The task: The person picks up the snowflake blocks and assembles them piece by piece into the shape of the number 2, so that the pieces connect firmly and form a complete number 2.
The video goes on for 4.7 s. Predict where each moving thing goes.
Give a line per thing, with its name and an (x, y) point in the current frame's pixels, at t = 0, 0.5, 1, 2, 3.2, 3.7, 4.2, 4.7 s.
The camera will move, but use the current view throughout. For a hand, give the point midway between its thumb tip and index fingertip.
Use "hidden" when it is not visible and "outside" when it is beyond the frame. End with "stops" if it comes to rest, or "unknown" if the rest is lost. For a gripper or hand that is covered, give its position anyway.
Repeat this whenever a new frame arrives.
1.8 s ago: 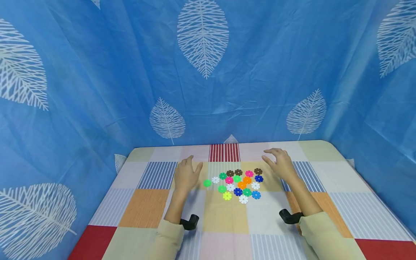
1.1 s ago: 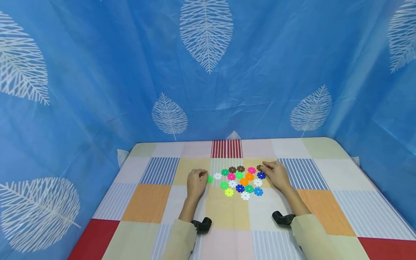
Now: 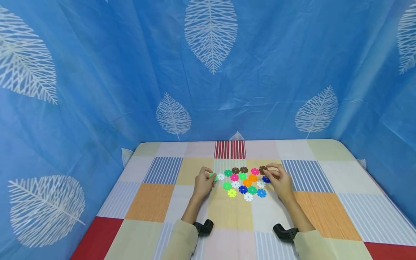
light green snowflake block: (213, 177) (234, 176) (236, 178) (231, 181) (232, 183) (232, 184) (233, 185) (232, 193)
brown snowflake block: (263, 170) (246, 175) (241, 177) (237, 179) (238, 181) (238, 182) (238, 182) hidden
dark blue snowflake block: (266, 179) (266, 179) (266, 179) (266, 179) (246, 178) (242, 181) (243, 179) (240, 182)
left hand: (216, 174) (236, 174) (238, 175) (234, 177) (235, 180) (234, 181) (235, 181) (240, 183)
right hand: (267, 169) (250, 176) (246, 180) (269, 173) (248, 177) (245, 181) (247, 177) (243, 179)

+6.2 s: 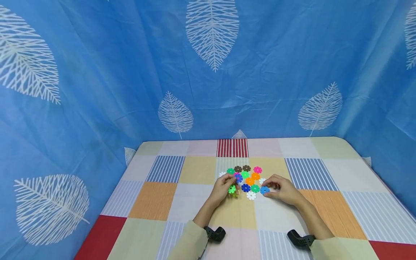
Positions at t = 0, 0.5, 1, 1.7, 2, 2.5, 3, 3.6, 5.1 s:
light green snowflake block: (232, 189) (232, 190) (232, 191) (231, 191) (221, 180) (207, 176) (210, 178) (208, 177) (223, 193)
brown snowflake block: hidden hidden hidden hidden (223, 174) (208, 170) hidden hidden hidden
dark blue snowflake block: (238, 178) (239, 180) (240, 181) (240, 182) (226, 168) (210, 165) (213, 166) (211, 165) (229, 182)
light blue snowflake block: (265, 190) (253, 178) (246, 180) (245, 180) (231, 166) (214, 160) (218, 163) (215, 162) (234, 178)
white snowflake block: (251, 195) (251, 195) (251, 195) (251, 195) (251, 195) hidden hidden hidden (242, 177)
dark blue snowflake block: (246, 188) (246, 188) (246, 188) (246, 188) (246, 188) (241, 188) (236, 177) hidden hidden
yellow snowflake block: hidden hidden hidden hidden (235, 192) (235, 189) (231, 176) hidden hidden
light green snowflake block: hidden hidden hidden hidden (230, 184) (230, 184) (221, 177) (223, 174) (225, 172)
dark green snowflake block: (231, 171) (231, 171) (231, 171) (231, 171) (231, 171) (231, 171) (227, 162) stops
brown snowflake block: (238, 169) (238, 169) (238, 169) (238, 169) (238, 169) (238, 169) (234, 159) stops
brown snowflake block: (246, 168) (246, 168) (246, 168) (246, 168) (246, 168) (246, 168) (243, 159) stops
pink snowflake block: (257, 170) (257, 170) (257, 170) (257, 170) (257, 170) (257, 170) (253, 162) stops
pink snowflake block: (237, 175) (237, 175) (237, 175) (237, 175) (237, 175) (236, 174) (232, 165) stops
light green snowflake block: (245, 175) (245, 175) (245, 175) (245, 175) (245, 175) hidden hidden (239, 164) (239, 165)
orange snowflake block: (255, 176) (255, 176) (255, 176) (255, 176) (255, 176) (253, 173) (248, 165) stops
white snowflake block: hidden hidden hidden hidden (237, 183) (236, 183) hidden hidden (232, 172)
left hand: (239, 180) (240, 182) (240, 183) (238, 182) (226, 169) (209, 164) (213, 165) (210, 164) (233, 178)
right hand: (265, 190) (258, 178) (251, 182) (250, 181) (253, 174) (231, 182) (227, 171) (223, 175) (247, 176)

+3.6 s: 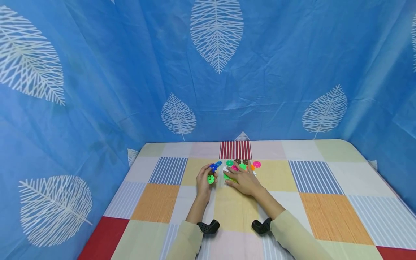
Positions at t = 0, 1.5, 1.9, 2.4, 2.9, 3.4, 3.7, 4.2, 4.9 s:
light green snowflake block: (211, 179) (226, 195) (226, 195) (225, 194) (224, 196) (225, 196) (225, 199) (223, 202) (222, 204)
dark blue snowflake block: (214, 167) (232, 184) (232, 185) (231, 184) (224, 183) (223, 184) (224, 186) (226, 188) (227, 190)
light blue snowflake block: (218, 164) (237, 180) (238, 181) (232, 180) (227, 178) hidden hidden hidden hidden
white snowflake block: hidden (245, 180) (244, 181) (241, 179) (232, 173) (230, 174) (233, 175) (235, 180) (235, 181)
left hand: (214, 166) (236, 180) (237, 181) (235, 179) (229, 177) (229, 176) (231, 177) (234, 179) (234, 181)
right hand: (226, 177) (250, 178) (248, 180) (246, 177) (243, 183) (243, 184) (244, 183) (246, 182) (243, 184)

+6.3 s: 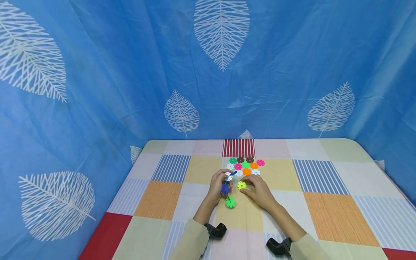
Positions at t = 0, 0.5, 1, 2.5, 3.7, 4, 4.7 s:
light green snowflake block: (230, 203) (225, 204) (223, 205) (232, 207) (237, 216) (237, 213) (236, 207)
brown snowflake block: (228, 196) (225, 198) hidden (229, 202) (233, 211) (231, 208) (230, 203)
dark blue snowflake block: (225, 189) (226, 191) (226, 191) (225, 195) (228, 203) (226, 201) (225, 197)
white snowflake block: (228, 176) (233, 180) (233, 181) (229, 183) (233, 190) (229, 188) (224, 184)
dark blue snowflake block: (233, 173) (238, 179) (239, 180) (232, 178) (232, 182) (232, 183) (226, 178)
yellow snowflake block: (242, 186) (246, 178) (247, 179) (238, 173) (242, 181) (236, 178) (229, 173)
dark green snowflake block: hidden hidden hidden (253, 181) (248, 182) (243, 178) (236, 172)
left hand: (232, 175) (237, 178) (238, 178) (234, 177) (240, 182) (236, 179) (231, 173)
right hand: (243, 186) (251, 176) (250, 176) (254, 182) (249, 184) (248, 179) (249, 183)

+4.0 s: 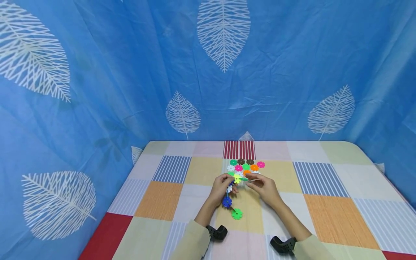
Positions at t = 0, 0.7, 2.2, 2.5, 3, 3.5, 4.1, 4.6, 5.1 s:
light green snowflake block: (237, 214) (237, 208) (237, 214) (236, 215) (235, 215) (238, 221) (235, 209) (227, 205) (230, 205)
brown snowflake block: (232, 209) (231, 204) (232, 209) (231, 210) (231, 209) (232, 216) (228, 208) (221, 205) (224, 206)
dark blue snowflake block: (227, 202) (226, 198) (227, 203) (227, 203) (225, 203) (227, 211) (221, 207) (214, 204) (217, 204)
light blue snowflake block: (228, 195) hidden hidden hidden hidden (225, 204) hidden hidden hidden
white snowflake block: (229, 188) (225, 185) (229, 190) (229, 190) (229, 190) (225, 196) (213, 195) (206, 193) (208, 194)
dark blue snowflake block: (233, 183) (226, 179) hidden hidden hidden (228, 190) (216, 188) (206, 187) (209, 187)
yellow snowflake block: (237, 178) (230, 174) (238, 180) (238, 181) (237, 181) (232, 185) (217, 182) (209, 181) (211, 181)
dark green snowflake block: (244, 179) (237, 173) (244, 181) (244, 181) (243, 181) (239, 184) (220, 178) (212, 176) (214, 176)
orange snowflake block: (247, 173) (248, 177) (251, 181) (250, 183) (249, 182) (245, 183) (226, 175) (217, 173) (220, 174)
light green snowflake block: (231, 173) (231, 173) (231, 173) (231, 173) (231, 173) (231, 173) (231, 173) (241, 174) (251, 174)
dark green snowflake block: (233, 162) (233, 162) (233, 162) (233, 162) (233, 162) (233, 162) (233, 162) (234, 161) (249, 163)
brown snowflake block: (250, 162) (250, 162) (250, 162) (250, 162) (250, 162) (250, 162) (250, 162) (250, 161) (266, 165)
pink snowflake block: (261, 165) (261, 165) (261, 165) (261, 165) (261, 165) (261, 165) (261, 165) (261, 165) (273, 164)
orange snowflake block: (255, 168) (255, 168) (255, 168) (255, 168) (255, 168) (255, 168) (255, 168) (254, 167) (272, 171)
left hand: (237, 180) (231, 174) (239, 180) (240, 180) (240, 181) (239, 176) (226, 173) (217, 170) (220, 170)
right hand: (248, 180) (249, 184) (254, 181) (253, 181) (252, 180) (248, 180) (250, 169) (230, 166) (247, 168)

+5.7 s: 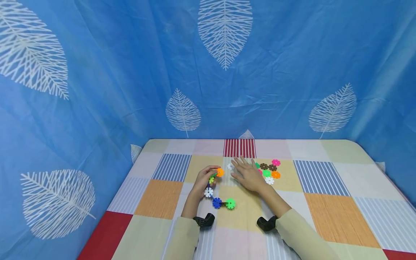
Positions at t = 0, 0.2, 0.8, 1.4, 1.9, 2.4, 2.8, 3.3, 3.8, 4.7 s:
light green snowflake block: (230, 204) (231, 204) (247, 209) (249, 210) (249, 212) (248, 213) (248, 213) (249, 215) (250, 216) (249, 211)
brown snowflake block: (224, 204) (225, 204) (240, 209) (242, 210) (242, 211) (242, 212) (241, 212) (242, 214) (243, 215) (243, 211)
dark blue snowflake block: (217, 203) (217, 203) (233, 208) (234, 209) (235, 210) (234, 210) (234, 211) (235, 212) (235, 213) (235, 210)
white snowflake block: (209, 192) (209, 193) (224, 197) stops
yellow snowflake block: (211, 180) (212, 180) (227, 184) (229, 184) (229, 186) (229, 186) (229, 186) (230, 187) (231, 188) (229, 185)
dark green snowflake block: (214, 175) (215, 175) (230, 179) (232, 180) (233, 182) (233, 182) (232, 182) hidden hidden hidden
orange snowflake block: (220, 173) (220, 172) (236, 177) (237, 177) (238, 178) (239, 178) (238, 178) (240, 180) (241, 180) (237, 177)
white snowflake block: (231, 167) (235, 170) (250, 180) (248, 178) (246, 180) (246, 182) (245, 181) (246, 183) (247, 182) (243, 177)
light green snowflake block: (254, 178) (255, 180) (258, 185) (259, 185) (260, 185) (259, 186) (259, 186) (260, 186) (260, 185) (256, 177)
left hand: (220, 169) (220, 169) (235, 173) (238, 174) (239, 176) (239, 177) (238, 177) (240, 178) (241, 178) (238, 175)
right hand: (234, 169) (233, 174) (251, 181) (251, 180) (249, 183) (250, 185) (249, 184) (249, 185) (250, 183) (258, 175)

